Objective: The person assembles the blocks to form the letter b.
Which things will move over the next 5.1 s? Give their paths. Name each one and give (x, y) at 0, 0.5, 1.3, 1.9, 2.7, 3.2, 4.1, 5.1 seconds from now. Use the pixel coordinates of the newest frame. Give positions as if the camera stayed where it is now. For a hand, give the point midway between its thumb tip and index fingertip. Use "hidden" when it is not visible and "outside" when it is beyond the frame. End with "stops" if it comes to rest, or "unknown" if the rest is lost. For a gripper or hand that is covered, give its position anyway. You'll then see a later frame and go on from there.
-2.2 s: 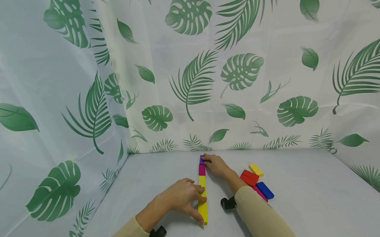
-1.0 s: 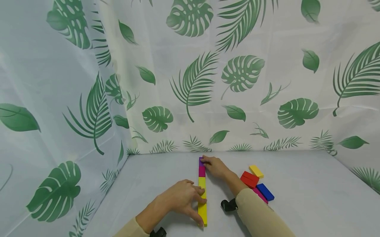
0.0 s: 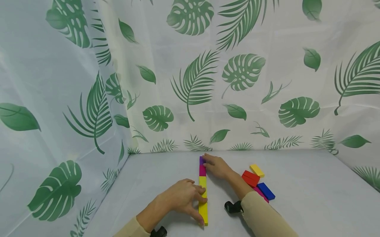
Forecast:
right hand: (209, 160) (209, 160) (210, 161) (219, 158) (228, 158) (235, 160) (243, 167) (249, 176)

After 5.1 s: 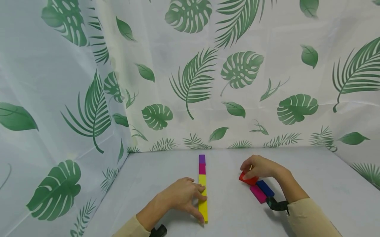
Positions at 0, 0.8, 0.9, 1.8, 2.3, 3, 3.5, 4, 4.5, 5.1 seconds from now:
red block: (247, 179) (247, 179) (247, 179) (242, 179) (237, 177) (232, 174) (226, 173) (220, 172) (216, 174) (215, 176)
right hand: (248, 174) (249, 175) (249, 176) (243, 178) (241, 177) (237, 174) (229, 174) (225, 174) (221, 174) (219, 176)

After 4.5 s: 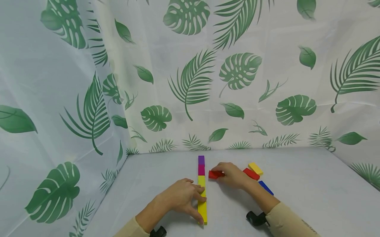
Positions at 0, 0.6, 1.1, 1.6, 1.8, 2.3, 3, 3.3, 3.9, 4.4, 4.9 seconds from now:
right hand: (220, 175) (218, 177) (217, 179) (217, 179) (216, 179) (216, 180) (216, 180) (217, 176) (225, 166) (233, 162) (240, 160)

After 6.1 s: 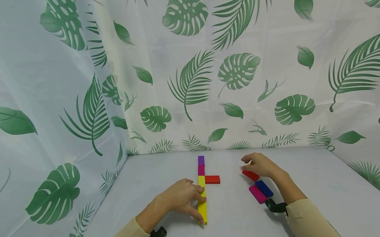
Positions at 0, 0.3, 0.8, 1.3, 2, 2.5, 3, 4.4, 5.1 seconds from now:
red block: (251, 175) (251, 175) (251, 175) (250, 175) (250, 174) (249, 175) (247, 175) (238, 173) (230, 176)
right hand: (247, 164) (248, 166) (250, 166) (251, 166) (251, 171) (250, 172) (249, 174) (241, 172) (232, 175)

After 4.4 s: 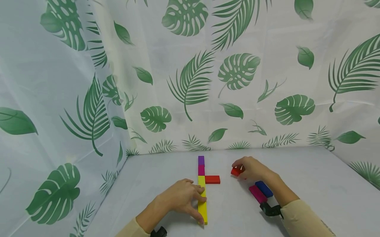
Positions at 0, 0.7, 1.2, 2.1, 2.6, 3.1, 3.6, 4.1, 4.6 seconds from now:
red block: (238, 173) (230, 176) (229, 178) (228, 181) stops
right hand: (241, 172) (232, 175) (231, 177) (229, 181) stops

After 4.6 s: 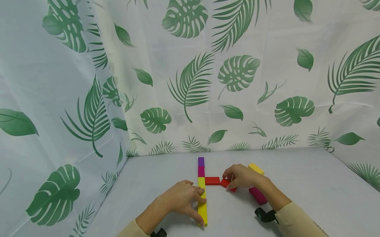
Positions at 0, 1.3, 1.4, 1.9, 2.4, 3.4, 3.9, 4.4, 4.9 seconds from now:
yellow block: (256, 169) (256, 169) (256, 169) (256, 169) (256, 169) (254, 170) (253, 171) (251, 165) (245, 163)
right hand: (229, 183) (241, 163) (242, 162) (247, 161) (252, 163) (255, 168) (255, 168) (253, 161) (248, 161)

